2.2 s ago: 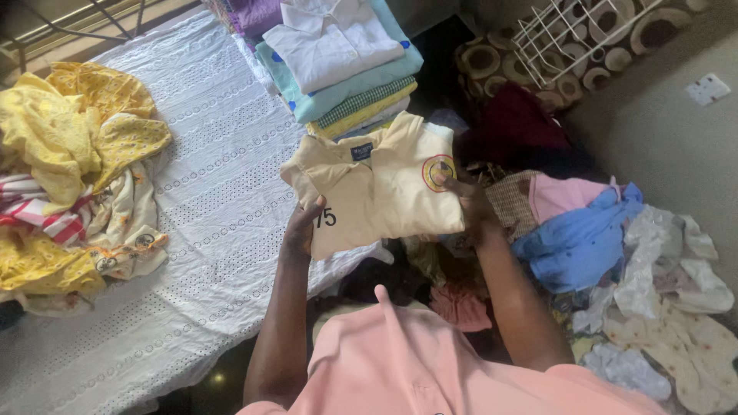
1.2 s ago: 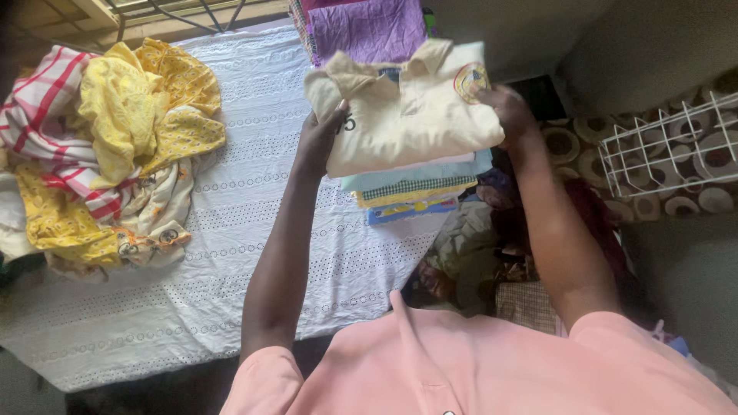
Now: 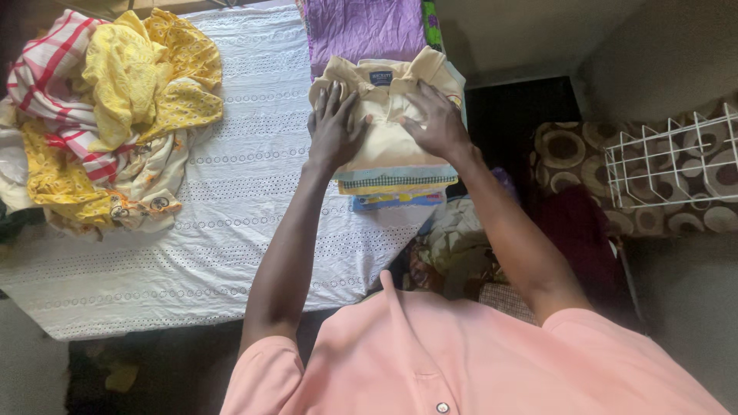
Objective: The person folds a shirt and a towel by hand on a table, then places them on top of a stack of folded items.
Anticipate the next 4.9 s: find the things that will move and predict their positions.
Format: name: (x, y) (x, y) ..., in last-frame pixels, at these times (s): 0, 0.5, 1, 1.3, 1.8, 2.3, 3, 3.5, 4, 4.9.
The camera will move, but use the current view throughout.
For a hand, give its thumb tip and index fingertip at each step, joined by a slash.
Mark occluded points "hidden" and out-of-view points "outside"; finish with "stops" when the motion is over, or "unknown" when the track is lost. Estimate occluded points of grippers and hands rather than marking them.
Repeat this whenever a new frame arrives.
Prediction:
cream polo shirt with number 75: (386, 119) (372, 108) stops
red and white checked towel: (52, 86) (52, 86) (52, 86) (52, 86) (52, 86) (52, 86) (52, 86) outside outside outside
left hand: (370, 121)/(355, 90) (309, 218)/(300, 210) (270, 314)/(260, 310) (238, 326)/(225, 320) (170, 341)/(168, 334) (128, 310)/(126, 302) (9, 218)/(12, 213) (18, 189)/(18, 178) (25, 194)/(30, 180) outside
right hand: (400, 120)/(406, 93) (332, 226)/(327, 214) (289, 301)/(290, 294) (247, 328)/(250, 321) (183, 323)/(192, 316) (133, 293)/(145, 287) (67, 235)/(78, 231) outside outside outside

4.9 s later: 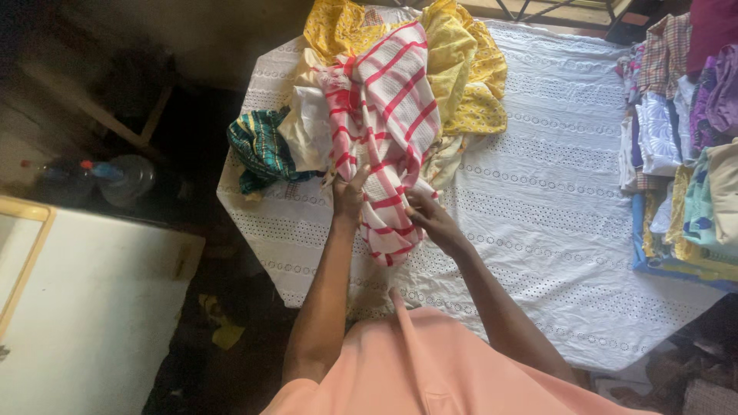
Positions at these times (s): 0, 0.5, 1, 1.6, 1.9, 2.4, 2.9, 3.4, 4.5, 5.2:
red and white checked towel: (383, 133) (381, 174) (377, 223) (392, 222) (405, 242) (450, 341) outside outside outside outside
left hand: (368, 167)/(364, 151) (392, 242)/(389, 227) (364, 229)/(376, 220) (390, 254)/(396, 255) (412, 279)/(414, 268) (445, 383)/(451, 360) outside outside outside outside
right hand: (406, 210)/(402, 194) (406, 188)/(412, 164) (396, 258)/(386, 241) (430, 264)/(417, 237) (439, 292)/(432, 274) outside/(488, 380) outside outside outside outside

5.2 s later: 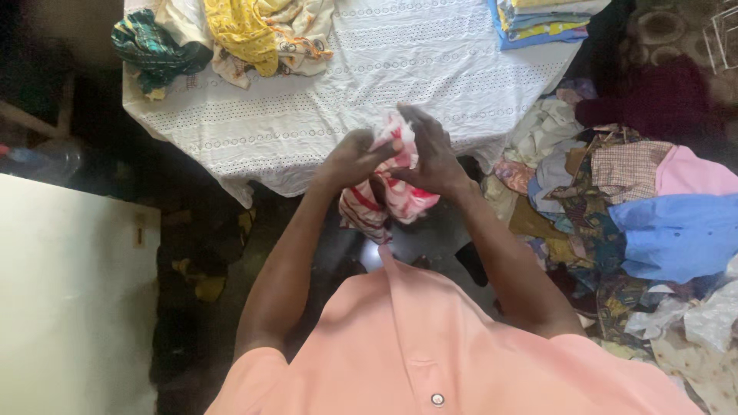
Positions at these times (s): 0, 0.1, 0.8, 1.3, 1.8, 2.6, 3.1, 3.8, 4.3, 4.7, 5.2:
red and white checked towel: (392, 190) (392, 194) (411, 177) (393, 138) (370, 161) (367, 188) (374, 191) (359, 198) (362, 171) (367, 122) (370, 15)
left hand: (397, 147)/(379, 160) (395, 155)/(386, 153) (335, 184)/(330, 182) (287, 63)/(277, 46) (379, 94)/(372, 99) (306, 165)/(311, 163) (297, 167)/(295, 156) (335, 171)/(335, 164) (271, 145)/(269, 134) (267, 90)/(267, 84) outside
right hand: (391, 169)/(411, 107) (388, 175)/(384, 149) (476, 97)/(481, 103) (523, 79)/(524, 62) (373, 130)/(379, 97) (423, 147)/(423, 142) (450, 137)/(451, 136) (400, 165)/(391, 153) (436, 119)/(435, 112) (466, 62)/(464, 57) outside

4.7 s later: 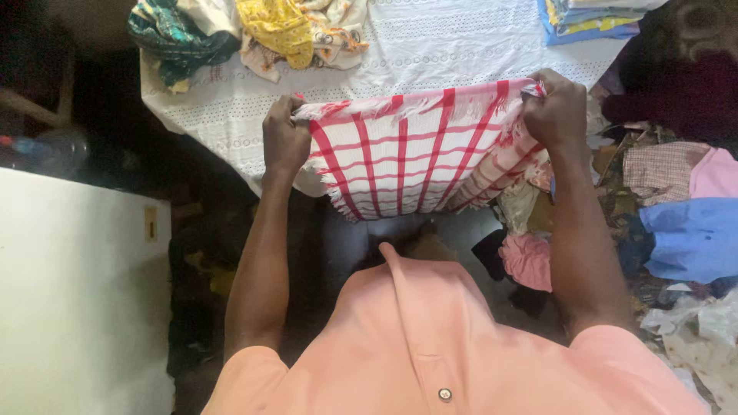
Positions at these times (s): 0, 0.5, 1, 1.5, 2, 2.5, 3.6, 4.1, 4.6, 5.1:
red and white checked towel: (415, 150) (418, 25) (399, 19) (417, 32) (423, 32) (424, 14) (456, 35) (517, 17) outside outside
left hand: (303, 113)/(303, 106) outside outside outside (427, 31)/(429, 3) outside outside outside outside outside
right hand: (530, 87)/(527, 80) outside outside outside outside outside (558, 66)/(564, 82) outside outside outside

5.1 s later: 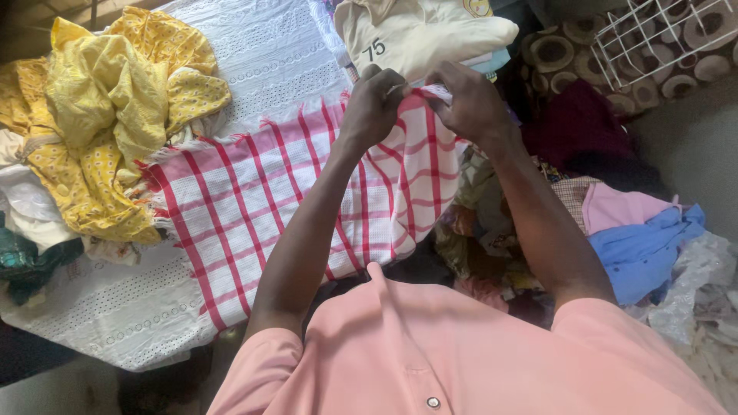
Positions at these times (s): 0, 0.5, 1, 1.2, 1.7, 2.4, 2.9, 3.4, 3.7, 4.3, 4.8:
red and white checked towel: (309, 202) (322, 194) (303, 203) (299, 201) (294, 201) (264, 203) (236, 207) (220, 210) (239, 212) (246, 222) (249, 228)
left hand: (410, 89)/(407, 83) (393, 94)/(388, 94) (436, 121)/(434, 132) (412, 112)/(418, 117) (353, 93)/(357, 96) (225, 84)/(227, 92) (152, 143)/(148, 142) (142, 182)/(136, 173) (163, 202)/(157, 188) (174, 205)/(168, 192) (179, 208)/(168, 192)
right hand: (421, 97)/(430, 84) (495, 85)/(493, 100) (442, 98)/(440, 104) (426, 124)/(429, 118) (422, 162)/(423, 161) (253, 182)/(254, 185) (151, 209)/(157, 216) (156, 218)/(161, 214) (155, 219)/(158, 211) (191, 260)/(199, 252) (234, 294)/(239, 289)

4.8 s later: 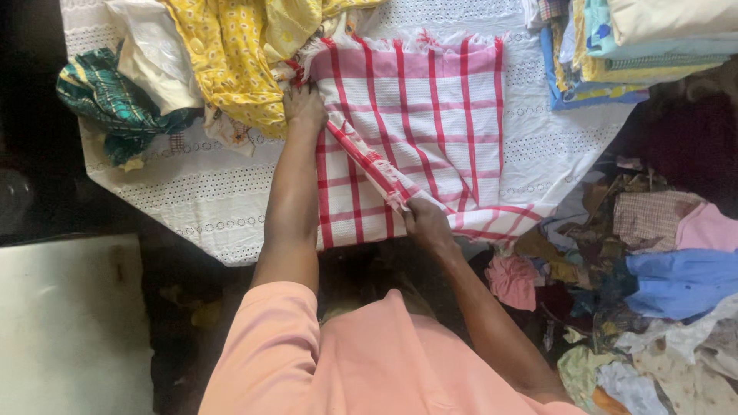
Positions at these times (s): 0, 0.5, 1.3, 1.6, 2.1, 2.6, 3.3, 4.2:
red and white checked towel: (413, 144) (407, 159) (409, 177) (411, 168) (412, 165) (422, 169) (416, 173) (435, 177)
left hand: (321, 99)/(311, 77) (338, 158)/(319, 146) (331, 223)/(328, 223) (326, 218)/(320, 222) (322, 225)/(315, 224) (325, 226)/(318, 227) (320, 223)/(314, 225) (345, 227)/(336, 229)
right hand: (403, 209)/(405, 205) (342, 239)/(345, 233) (459, 238)/(459, 233) (514, 205)/(511, 202) (497, 215)/(485, 210) (544, 199)/(534, 213) (501, 216)/(491, 210) (534, 202)/(535, 203)

